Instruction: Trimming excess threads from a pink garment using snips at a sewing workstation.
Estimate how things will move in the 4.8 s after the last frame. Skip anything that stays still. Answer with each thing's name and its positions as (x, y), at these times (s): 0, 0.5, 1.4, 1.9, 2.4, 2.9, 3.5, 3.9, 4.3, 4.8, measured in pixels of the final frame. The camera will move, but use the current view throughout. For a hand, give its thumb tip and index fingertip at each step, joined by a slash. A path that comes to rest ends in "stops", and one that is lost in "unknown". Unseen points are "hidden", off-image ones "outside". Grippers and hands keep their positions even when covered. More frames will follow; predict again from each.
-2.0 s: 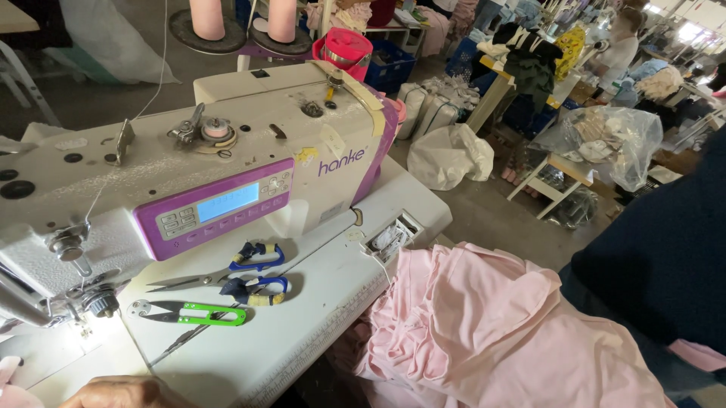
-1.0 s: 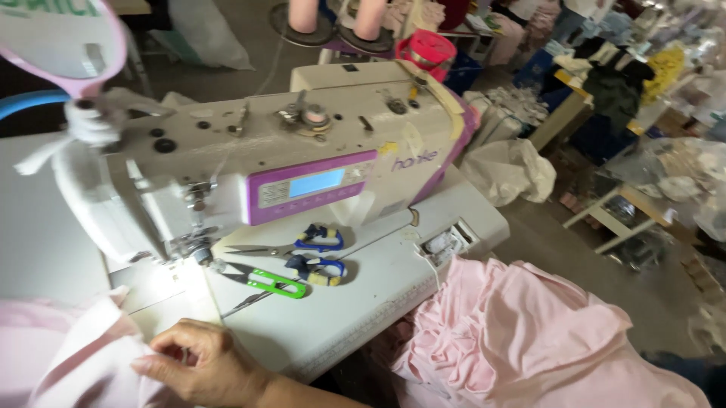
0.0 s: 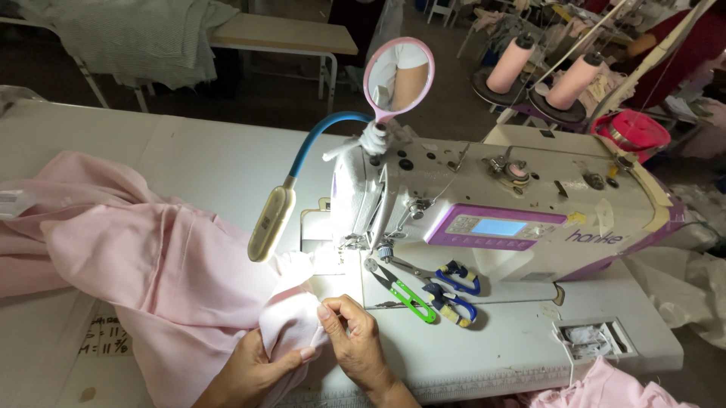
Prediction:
pink garment: (170, 266) (171, 264) (174, 263) (175, 273) (175, 271) (175, 271) (187, 265) (182, 265) stops
left hand: (310, 352)/(311, 330) (309, 351)/(309, 328) (307, 343)/(312, 332) (311, 338)/(314, 331) (318, 339)/(319, 319) (313, 340)/(314, 319) (302, 366)/(288, 340) (298, 351)/(297, 332) (293, 356)/(300, 331) (294, 362)/(301, 340)
right hand: (322, 309)/(319, 317) (324, 309)/(320, 318) (323, 306)/(322, 318) (335, 298)/(328, 313) (332, 297)/(324, 306) (326, 305)/(322, 307) (335, 292)/(329, 292) (319, 299)/(318, 291) (325, 293)/(324, 287) (324, 291)/(320, 288)

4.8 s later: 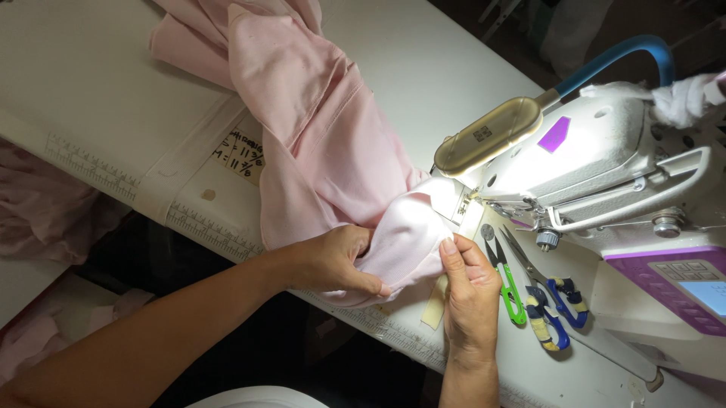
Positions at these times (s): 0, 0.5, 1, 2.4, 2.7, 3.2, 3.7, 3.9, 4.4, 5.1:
pink garment: (320, 130) (325, 128) (309, 127) hidden (304, 106) (320, 107) (326, 115) (329, 122) (332, 123) (324, 121)
left hand: (387, 295)/(396, 275) (393, 297)/(395, 283) (395, 292)/(377, 288) unknown
right hand: (445, 243)/(439, 235) (442, 247)/(456, 230) (434, 251)/(447, 238) (484, 272)/(487, 259) (523, 265)/(530, 250) (430, 263)/(430, 238) (446, 271)/(429, 254) (454, 271)/(437, 249) (455, 271)/(454, 240) (430, 271)/(437, 243)

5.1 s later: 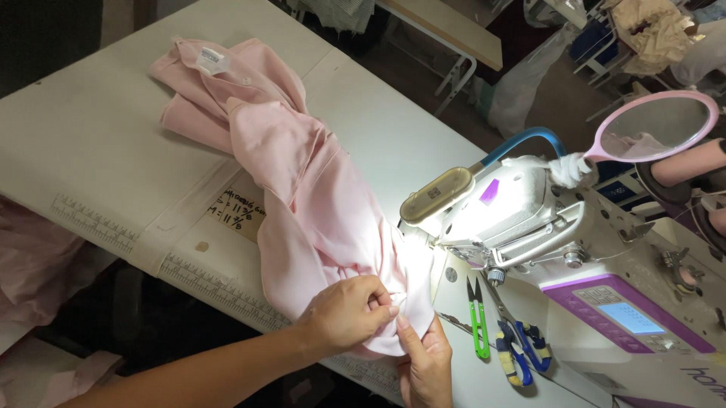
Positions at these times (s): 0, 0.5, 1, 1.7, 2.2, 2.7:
pink garment: (306, 193) (307, 191) (297, 204) (320, 225) (349, 237) (324, 233)
left hand: (395, 310)/(383, 311) (389, 302)/(381, 308) (382, 328)/(380, 319) unknown
right hand: (399, 319)/(404, 293) (397, 325)/(411, 295) (394, 337)/(405, 310) (402, 315)/(413, 292) (403, 315)/(394, 293) (406, 327)/(414, 290)

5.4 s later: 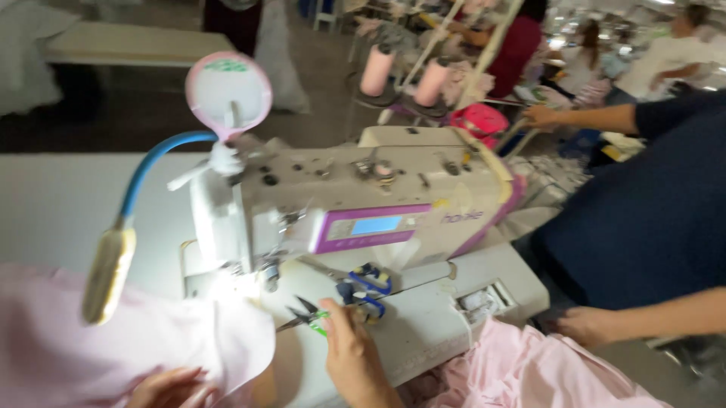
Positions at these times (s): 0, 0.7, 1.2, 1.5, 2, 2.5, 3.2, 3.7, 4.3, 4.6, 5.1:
pink garment: (91, 340) (22, 321) (20, 314) (21, 312) (21, 317) (25, 318) (22, 318) (24, 319) (25, 318) (30, 317) (21, 318)
green thread snips: (318, 321) (271, 356) (265, 349) (259, 368) (260, 369) (266, 383) (267, 381) (260, 386) (265, 386) (330, 304) (317, 290)
left hand: (200, 377)/(204, 373) (227, 374)/(225, 353) (226, 370)/(224, 349) (203, 348)/(196, 327) (209, 351)/(201, 337) (221, 355)/(216, 344) (218, 357)/(210, 347) (227, 366)/(221, 354) (220, 360)/(212, 351) (207, 351)/(213, 342) (213, 359)/(222, 351)
right hand: (330, 324)/(321, 305) (258, 361)/(257, 337) (254, 349)/(252, 339) (249, 378)/(250, 350) (254, 369)/(256, 347) (261, 383)/(261, 363) (263, 385)/(259, 364) (259, 380)/(259, 364) (258, 384)/(259, 374) (321, 307)/(327, 288) (320, 301)/(322, 279)

